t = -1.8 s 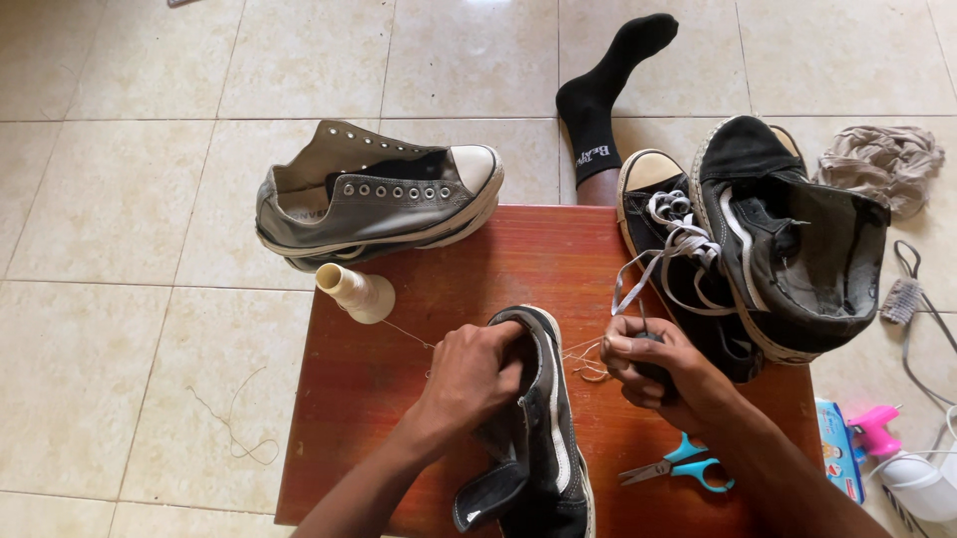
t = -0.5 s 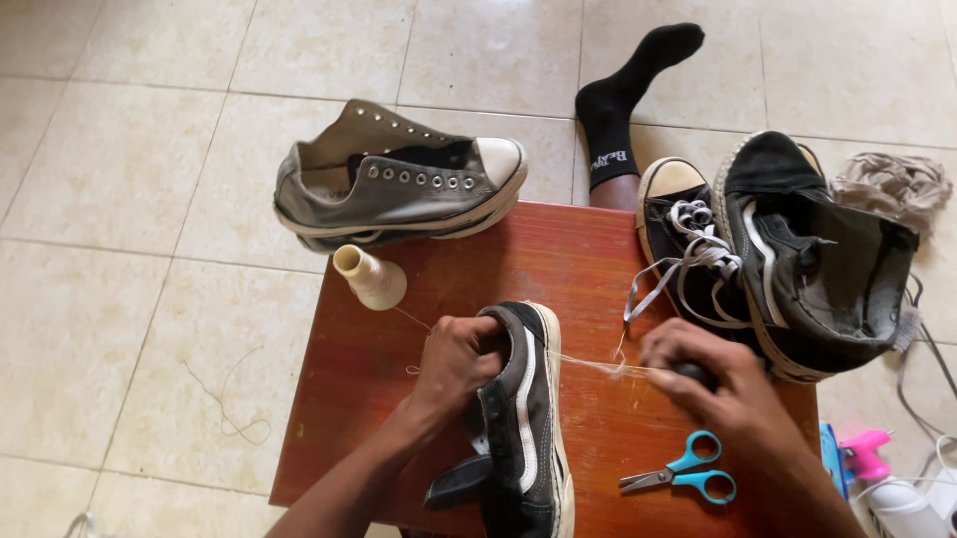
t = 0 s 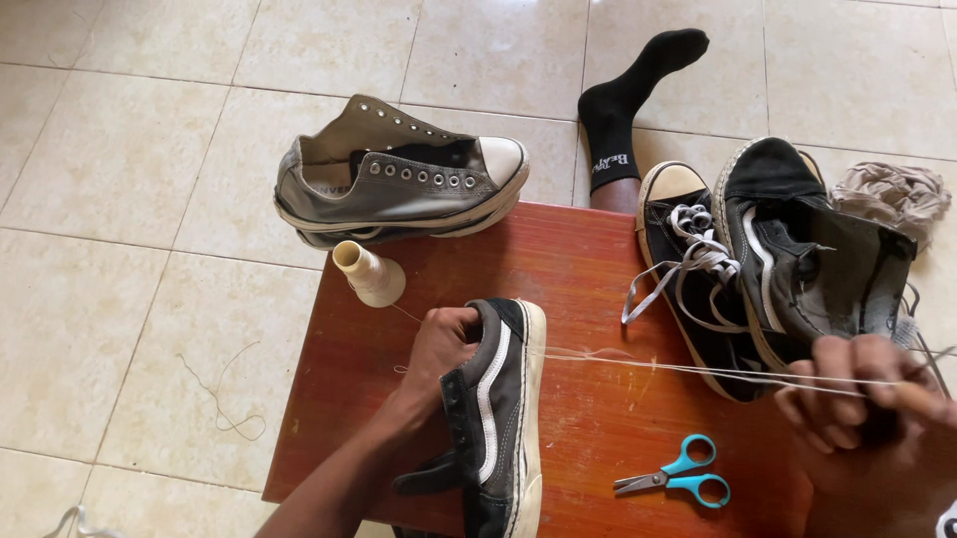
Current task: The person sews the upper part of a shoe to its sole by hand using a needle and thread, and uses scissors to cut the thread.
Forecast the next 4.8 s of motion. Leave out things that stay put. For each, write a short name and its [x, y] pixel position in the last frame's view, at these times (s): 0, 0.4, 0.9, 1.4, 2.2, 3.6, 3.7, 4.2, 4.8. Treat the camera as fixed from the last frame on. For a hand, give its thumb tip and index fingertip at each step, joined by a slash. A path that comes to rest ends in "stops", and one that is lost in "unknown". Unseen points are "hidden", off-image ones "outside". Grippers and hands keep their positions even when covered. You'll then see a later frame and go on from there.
black low-top sneaker with white stripe: [498, 421] [500, 423] [500, 424] [502, 423] [518, 426] [560, 435] [562, 432] [562, 431] [544, 429]
black-handled sewing awl: [879, 418] [932, 416] [756, 377] [584, 369] [693, 396] [605, 375] [612, 370] [609, 367] [631, 387]
strand of white sewing thread: [688, 369] [705, 346] [656, 370] [684, 402] [612, 371] [703, 401] [703, 401] [703, 401] [602, 380]
left hand: [496, 340]/[489, 348] [496, 339]/[493, 347] [495, 340]/[479, 348] [496, 341]/[480, 349] [494, 353]/[502, 358] [537, 361]/[542, 350] [554, 358]/[557, 350] [560, 361]/[547, 353] [538, 364]/[517, 373]
right hand: [882, 393]/[882, 408] outside/[948, 370] [700, 352]/[695, 352] [546, 365]/[551, 332] [662, 380]/[667, 393] [576, 375]/[567, 312] [578, 376]/[578, 306] [578, 362]/[570, 328] [586, 379]/[582, 372]

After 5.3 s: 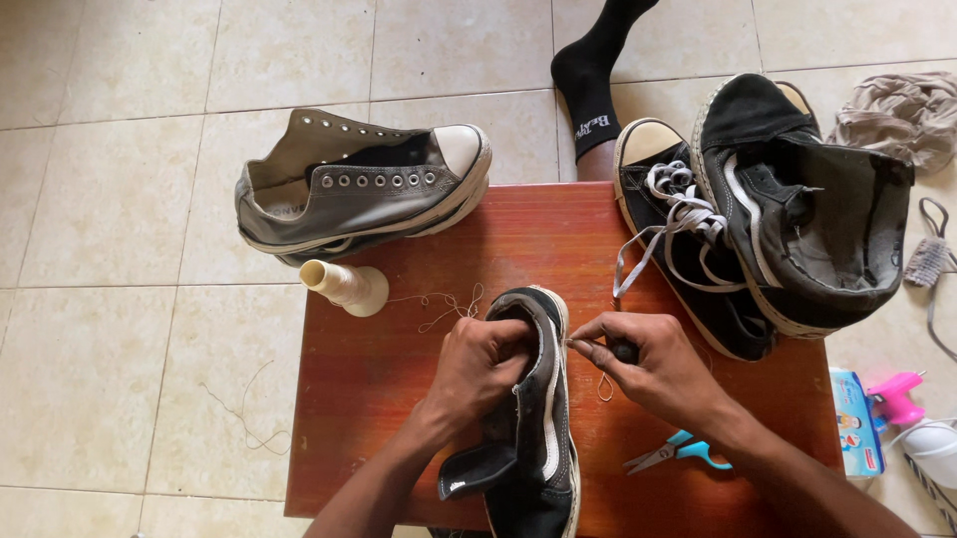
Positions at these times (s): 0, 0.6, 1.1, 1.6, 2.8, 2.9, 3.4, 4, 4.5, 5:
black low-top sneaker with white stripe: [538, 415] [542, 418] [546, 420] [518, 427] stops
black-handled sewing awl: [621, 351] [628, 343] [623, 354] [413, 292] [598, 334] [608, 342] [658, 327] [713, 332] [635, 376] [715, 335]
cone spool of white thread: [347, 285] [347, 285] [347, 285] [361, 275] [530, 286] [536, 290] [569, 285] [671, 277] [568, 324] [672, 272]
strand of white sewing thread: [601, 377] [599, 379] [541, 394] [541, 394] [541, 394] [541, 394] [541, 394] [479, 357] [576, 377] [452, 257]
left hand: [526, 351]/[518, 360] [537, 345]/[550, 339] [535, 355]/[533, 337] [347, 291]/[290, 283] [431, 296]/[430, 257] [476, 323]/[499, 250] [510, 302]/[506, 321] [383, 240]/[394, 282] [528, 355]/[541, 306] [414, 271]/[375, 315]
right hand: [579, 347]/[568, 345] [588, 339]/[579, 333] [581, 336]/[576, 304] [385, 305]/[353, 248] [550, 337]/[550, 256] [565, 342]/[557, 270] [619, 323]/[602, 269] [728, 286]/[701, 237] [630, 340]/[599, 285] [732, 290]/[704, 238]

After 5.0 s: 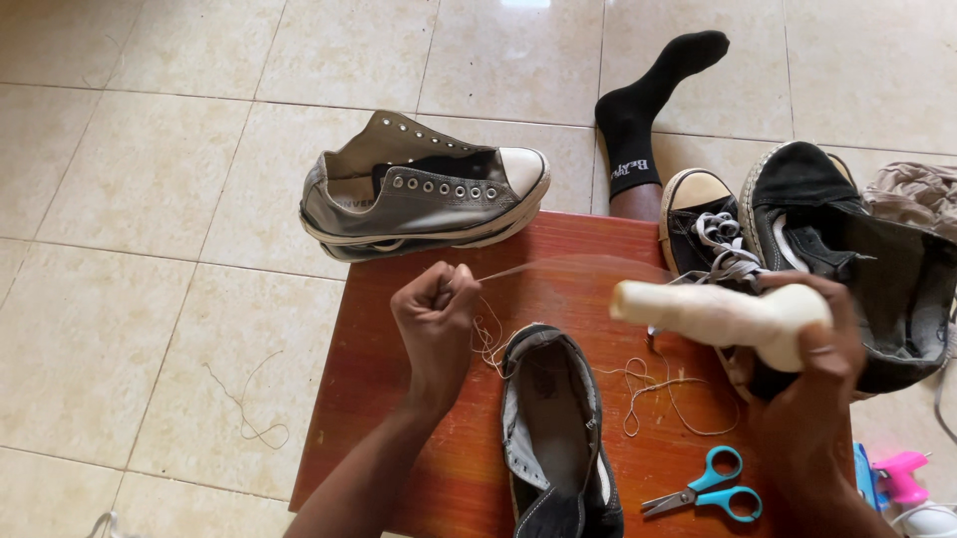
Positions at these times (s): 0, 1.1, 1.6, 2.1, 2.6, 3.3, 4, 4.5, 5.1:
black low-top sneaker with white stripe: [558, 441] [558, 441] [558, 441] [558, 441] [558, 441] [558, 441] [558, 441] [585, 461] [575, 452]
black-handled sewing awl: [770, 383] [767, 385] [727, 387] [625, 328] [469, 284] [468, 278] [647, 389] [631, 388] [671, 410]
cone spool of white thread: [725, 317] [728, 325] [689, 326] [549, 319] [396, 292] [374, 289] stops
strand of white sewing thread: [516, 272] [529, 251] [631, 401] [631, 401] [631, 401] [631, 401] hidden hidden [633, 402]
left hand: [473, 281]/[434, 317] [496, 307]/[490, 314] [563, 351]/[563, 291] [538, 368]/[507, 307] [402, 292]/[357, 282] [403, 302]/[328, 296] [549, 348]/[534, 354] [582, 364]/[557, 387] [584, 391]/[559, 393]
right hand: [796, 341]/[764, 288] [825, 333]/[761, 293] [782, 325]/[709, 293] [586, 311]/[585, 276] [432, 309]/[421, 279] [431, 293]/[422, 256] [606, 375]/[596, 351] [597, 383]/[587, 348] [618, 411]/[624, 407]

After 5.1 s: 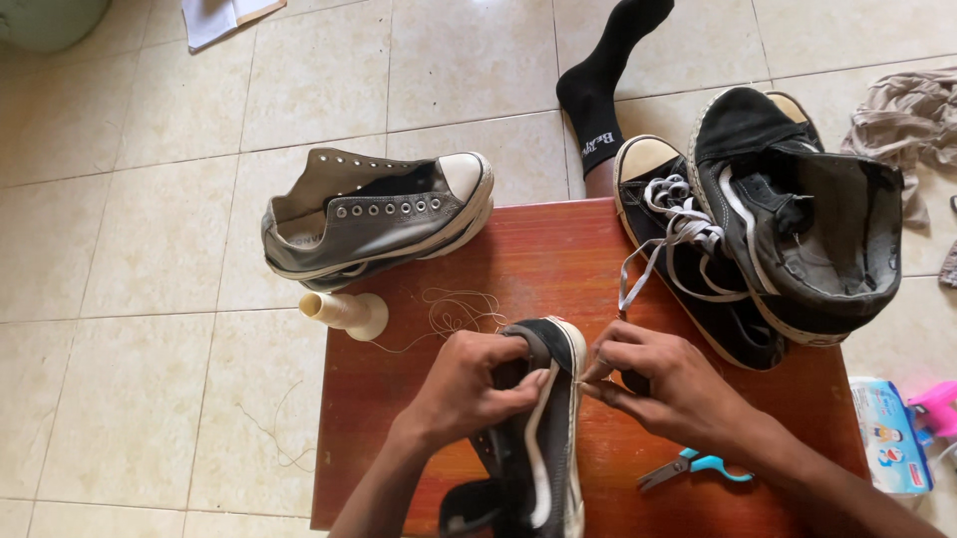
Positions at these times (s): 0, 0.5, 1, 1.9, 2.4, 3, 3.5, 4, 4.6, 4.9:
black low-top sneaker with white stripe: [541, 436] [516, 423] [519, 420] [560, 436] [553, 438] [553, 441] [550, 438] [525, 446] [547, 435] [547, 437]
black-handled sewing awl: [634, 381] [620, 384] [614, 381] [628, 372] [623, 366] [626, 360] [623, 366] [621, 373] stops
left hand: [544, 376]/[519, 382] [516, 342]/[516, 353] [518, 343]/[514, 357] [580, 398]/[568, 354] [583, 395]/[567, 346] [564, 378]/[559, 369] [537, 402]/[542, 402] [554, 458]/[550, 449] [557, 379]/[548, 385] [554, 388]/[538, 383]
right hand: [583, 390]/[590, 385] [591, 386]/[567, 349] [578, 378]/[569, 363] [609, 380]/[607, 374] [596, 373]/[595, 366] [597, 373]/[601, 366] [595, 378]/[590, 375] stops

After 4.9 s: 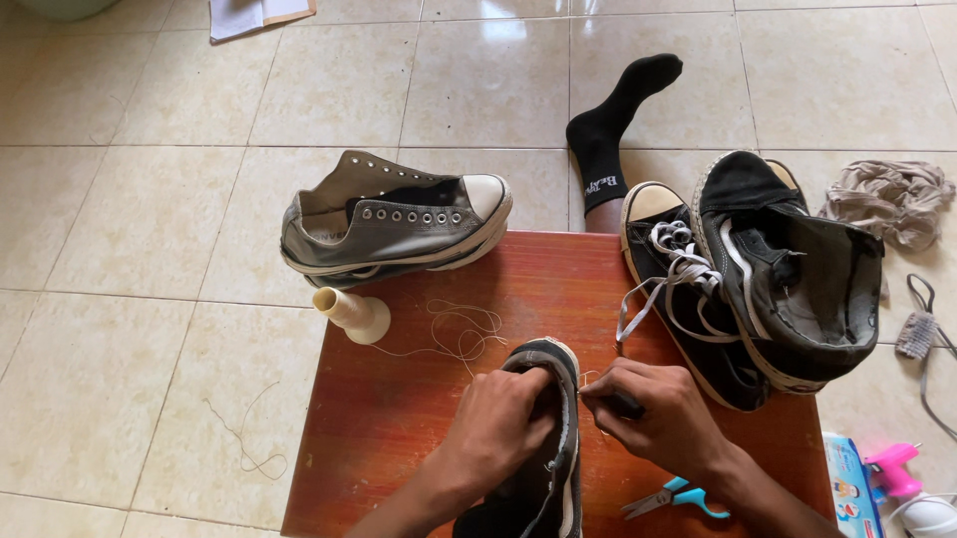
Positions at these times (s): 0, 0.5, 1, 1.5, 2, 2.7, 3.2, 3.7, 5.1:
black low-top sneaker with white stripe: [541, 456] [539, 451] [536, 451] [517, 446] [521, 446] [518, 445] [526, 448] [518, 447] [497, 443]
black-handled sewing awl: [622, 405] [607, 402] [627, 395] [640, 410] [618, 394] [639, 408] [651, 392] [646, 377] [715, 389]
strand of white sewing thread: [592, 389] [592, 389] [589, 381] [582, 388] [559, 372] [566, 375] [576, 370] [571, 376] [581, 367]
left hand: [551, 409]/[535, 403] [538, 401]/[536, 388] [540, 402]/[549, 382] [511, 396]/[475, 399] [522, 392]/[497, 408] [516, 388]/[490, 394] [521, 394]/[493, 400] [518, 389]/[494, 399] [499, 375]/[494, 382]
right hand: [594, 404]/[586, 397] [581, 400]/[583, 386] [575, 392]/[628, 393] [584, 444]/[627, 411] [568, 394]/[575, 382] [603, 388]/[610, 403] [630, 369]/[632, 387] [600, 385]/[592, 370] [691, 372]/[692, 383]

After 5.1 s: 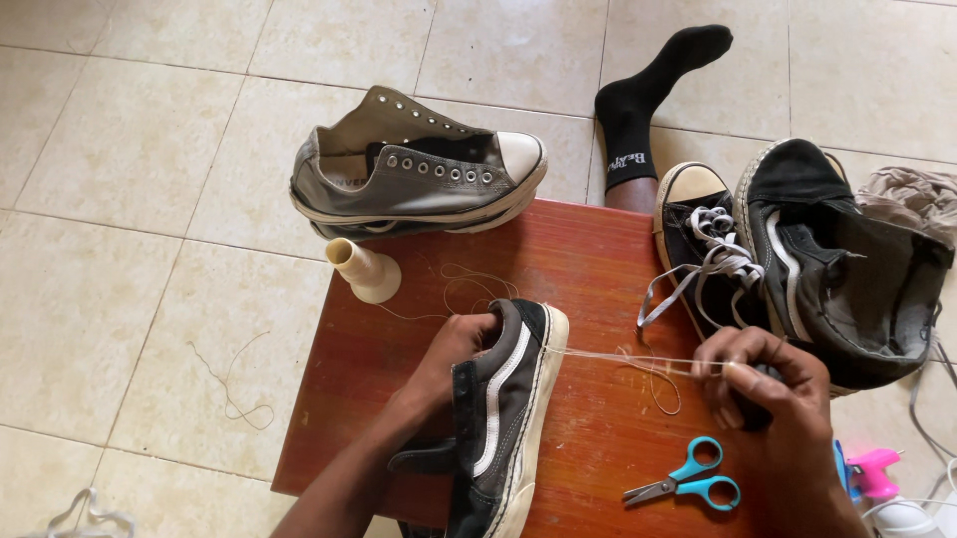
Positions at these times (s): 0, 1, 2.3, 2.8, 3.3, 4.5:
black-handled sewing awl: [758, 393] [673, 373] [673, 375] [666, 382] [775, 395] [656, 386]
strand of white sewing thread: [636, 360] [603, 348] [613, 348] [592, 353] [661, 353] [580, 368]
right hand: [736, 373]/[731, 383] [626, 357]/[632, 346] [633, 354]/[644, 336] [607, 376]/[622, 383] [777, 364]/[770, 382] [602, 386]/[613, 397]

